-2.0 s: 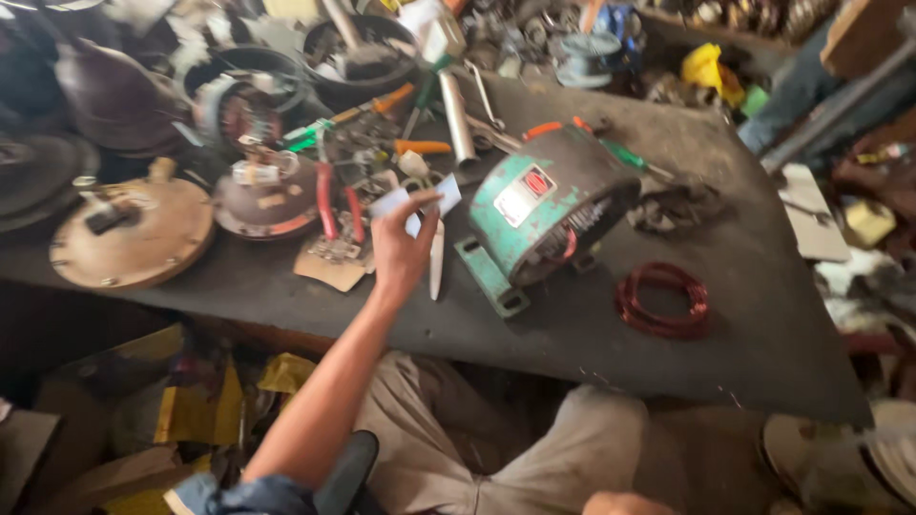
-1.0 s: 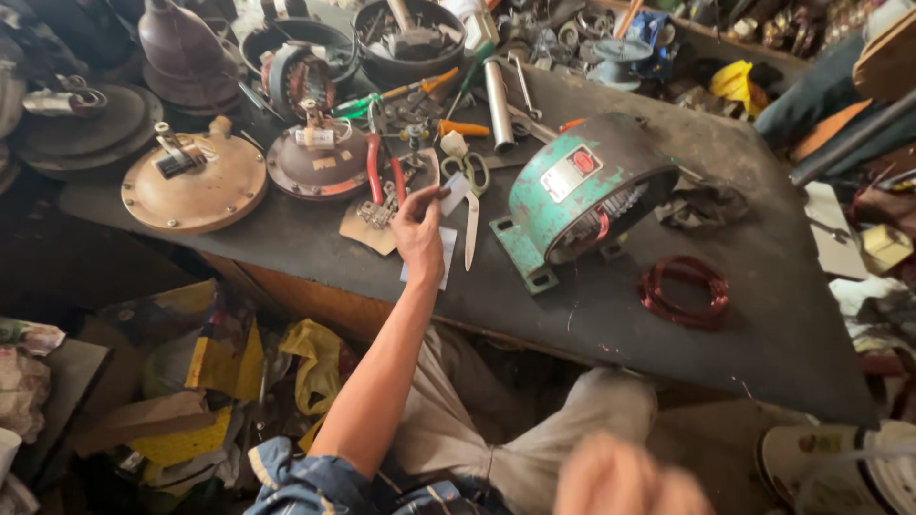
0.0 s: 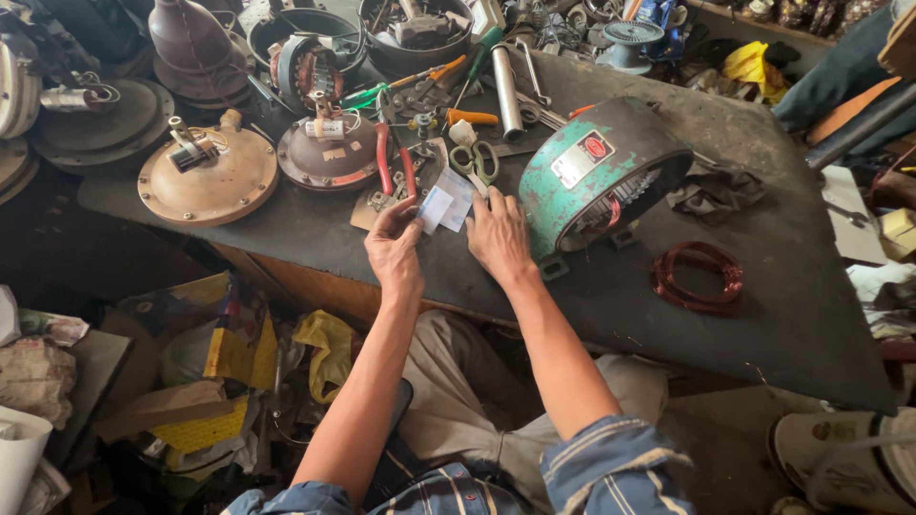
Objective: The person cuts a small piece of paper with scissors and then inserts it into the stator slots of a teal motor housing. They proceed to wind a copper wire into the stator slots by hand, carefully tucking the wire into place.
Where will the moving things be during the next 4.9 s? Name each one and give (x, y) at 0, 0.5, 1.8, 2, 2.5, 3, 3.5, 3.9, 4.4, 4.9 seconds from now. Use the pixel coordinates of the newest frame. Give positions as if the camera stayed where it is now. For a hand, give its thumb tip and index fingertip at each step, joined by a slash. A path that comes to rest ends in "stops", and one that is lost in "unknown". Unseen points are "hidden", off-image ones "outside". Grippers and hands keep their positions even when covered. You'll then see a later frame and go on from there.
small white paper strip: (434, 209) (443, 211) (451, 209) (451, 210) (454, 208) (481, 226) (490, 237) stops
green-handled scissors: (478, 177) (475, 175) (549, 275) (528, 305) (538, 344) (504, 336) (503, 324) (504, 323) (507, 320) (509, 318)
left hand: (421, 218)/(412, 199) (438, 224)/(430, 201) (464, 227)/(457, 189) (463, 229)/(456, 191) (463, 231)/(456, 191) (478, 242)/(477, 202) (488, 253)/(489, 212) stops
right hand: (469, 220)/(475, 191) (480, 196)/(493, 165) (542, 276)/(545, 258) (542, 308)/(526, 288) (578, 367)/(534, 327) (490, 372)/(502, 332) (486, 351)/(497, 310) (486, 350)/(496, 311) (488, 346)/(498, 308) (492, 340)/(501, 305)

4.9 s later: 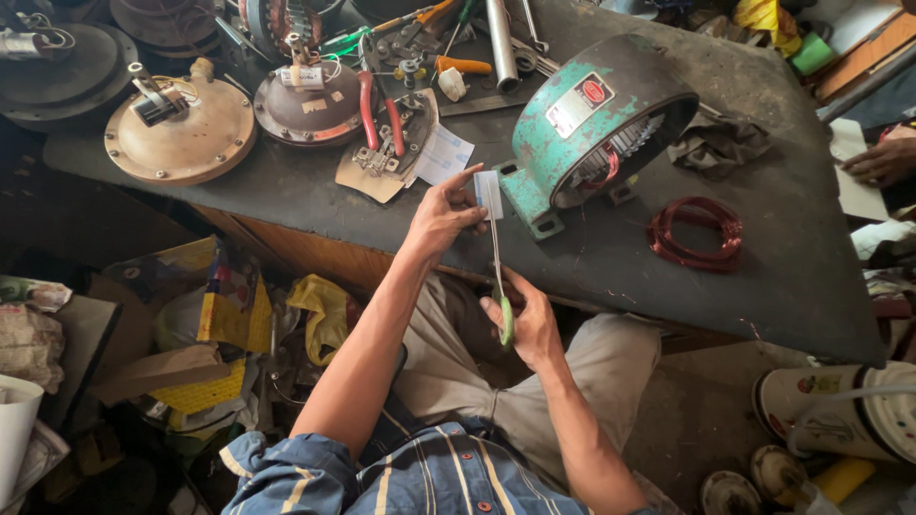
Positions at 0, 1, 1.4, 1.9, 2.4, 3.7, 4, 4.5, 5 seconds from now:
small white paper strip: (487, 195) (477, 173) (478, 170) (471, 167) (442, 197) (539, 289) (545, 293) (561, 298) (563, 298)
green-handled scissors: (499, 279) (490, 236) (491, 229) (490, 222) (475, 171) (519, 181) stops
left hand: (486, 212)/(484, 166) (475, 185)/(475, 153) (478, 182)/(478, 152) (474, 177)/(468, 147) (443, 217)/(440, 170) (541, 298)/(555, 235) (544, 299)/(565, 239) (548, 305)/(580, 242) (551, 303)/(580, 234)
right hand: (483, 301)/(493, 266) (479, 246)/(478, 236) (479, 238)/(481, 228) (472, 230)/(477, 227) (483, 205)/(485, 186) (550, 296)/(559, 288) (553, 298)/(561, 291) (558, 306)/(563, 289) (564, 304)/(568, 289)

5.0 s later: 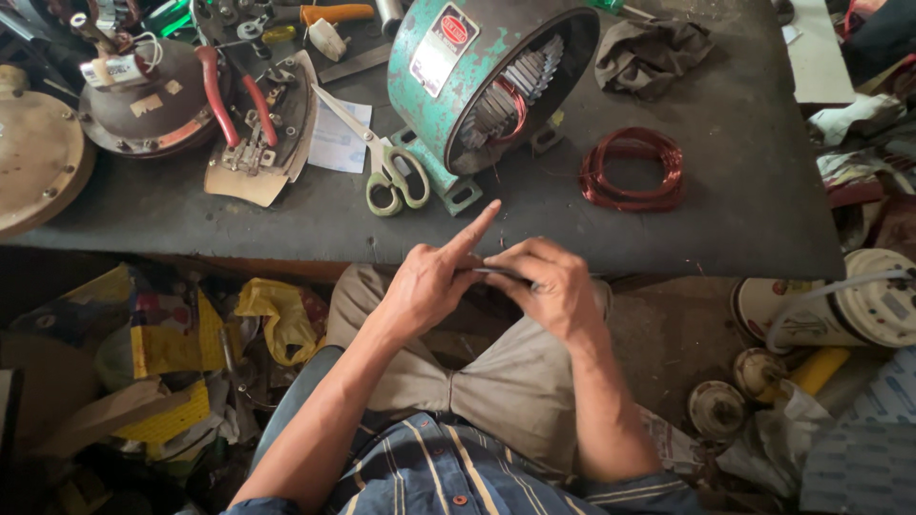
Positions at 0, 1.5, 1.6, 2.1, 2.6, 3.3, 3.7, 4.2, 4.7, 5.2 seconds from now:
small white paper strip: (488, 269) (500, 137) (499, 134) (508, 145) (494, 140) (492, 137) stops
left hand: (480, 276)/(492, 195) (373, 37)/(425, 35) (371, 49)/(426, 48) (370, 63)/(422, 57) (372, 64)/(424, 58) (373, 65)/(424, 57) (374, 65)/(425, 58) (372, 67)/(423, 61) (349, 56)/(403, 42) (349, 53)/(402, 34)
right hand: (491, 275)/(492, 258) (499, 142)/(504, 126) (497, 141)/(503, 127) (496, 147)/(507, 131) (495, 146)/(503, 133) (491, 144)/(500, 132) (488, 142)/(499, 131) (491, 144)/(495, 131) (498, 151)/(502, 127) (488, 144)/(497, 134)

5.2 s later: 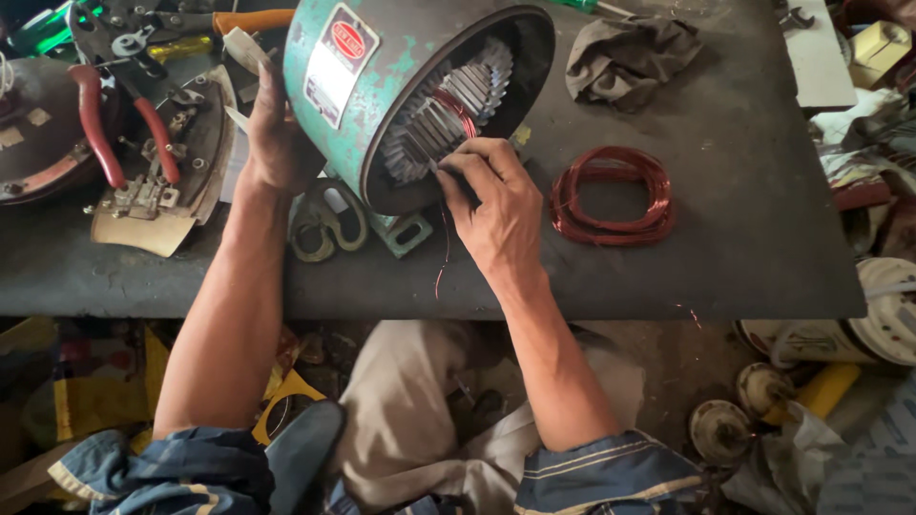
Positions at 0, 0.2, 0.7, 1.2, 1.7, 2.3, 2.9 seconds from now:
left hand: (259, 67)/(334, 41) (263, 67)/(336, 48) (256, 89)/(328, 62) (270, 87)/(333, 63) (258, 72)/(325, 49) (327, 59)/(356, 54) (378, 42)/(406, 35)
right hand: (440, 173)/(447, 162) (440, 173)/(443, 158) (436, 171)/(444, 158) (442, 182)/(444, 163) (447, 178)/(447, 158) (480, 162)/(464, 139) (491, 148)/(487, 116)

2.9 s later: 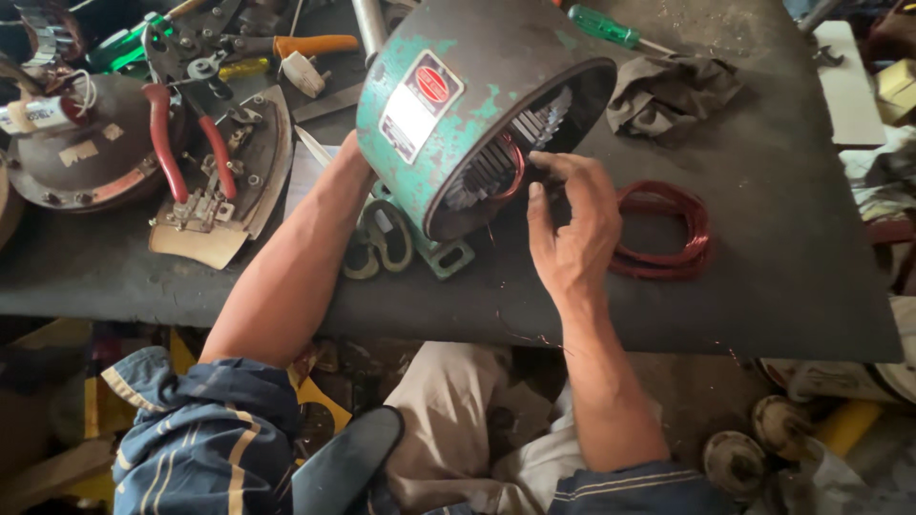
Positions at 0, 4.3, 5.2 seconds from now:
right hand: (539, 184)/(538, 155) (569, 162)/(560, 154) (531, 169)/(543, 148)

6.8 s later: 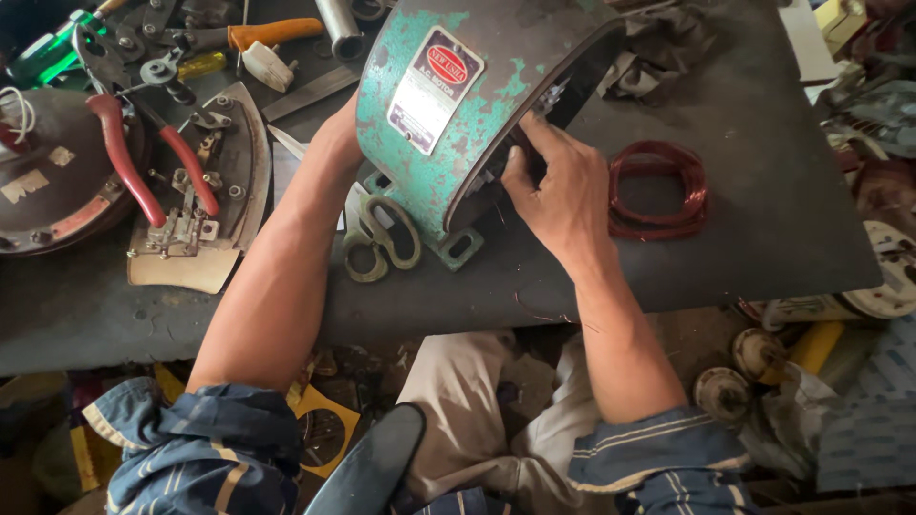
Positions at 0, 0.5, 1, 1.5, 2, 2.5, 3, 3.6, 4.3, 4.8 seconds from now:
copper wire winding with loose end: (518, 146) hidden hidden hidden hidden hidden (518, 165) (503, 173) stops
left hand: (445, 87)/(458, 55) (423, 101)/(436, 76) (433, 121)/(446, 89) (434, 130)/(448, 97) (432, 129)/(445, 96) (428, 111)/(447, 91) (392, 90)/(410, 81) (351, 89)/(366, 82) (343, 83)/(357, 82) (359, 72)/(376, 65)
right hand: (514, 147)/(516, 107) (515, 157)/(518, 123) (516, 164)/(520, 123) (510, 150)/(514, 143) (514, 166)/(514, 148) (516, 150)/(524, 127) (522, 250)/(519, 232) (489, 292)/(475, 248) (470, 288)/(477, 234) (473, 284)/(483, 238)

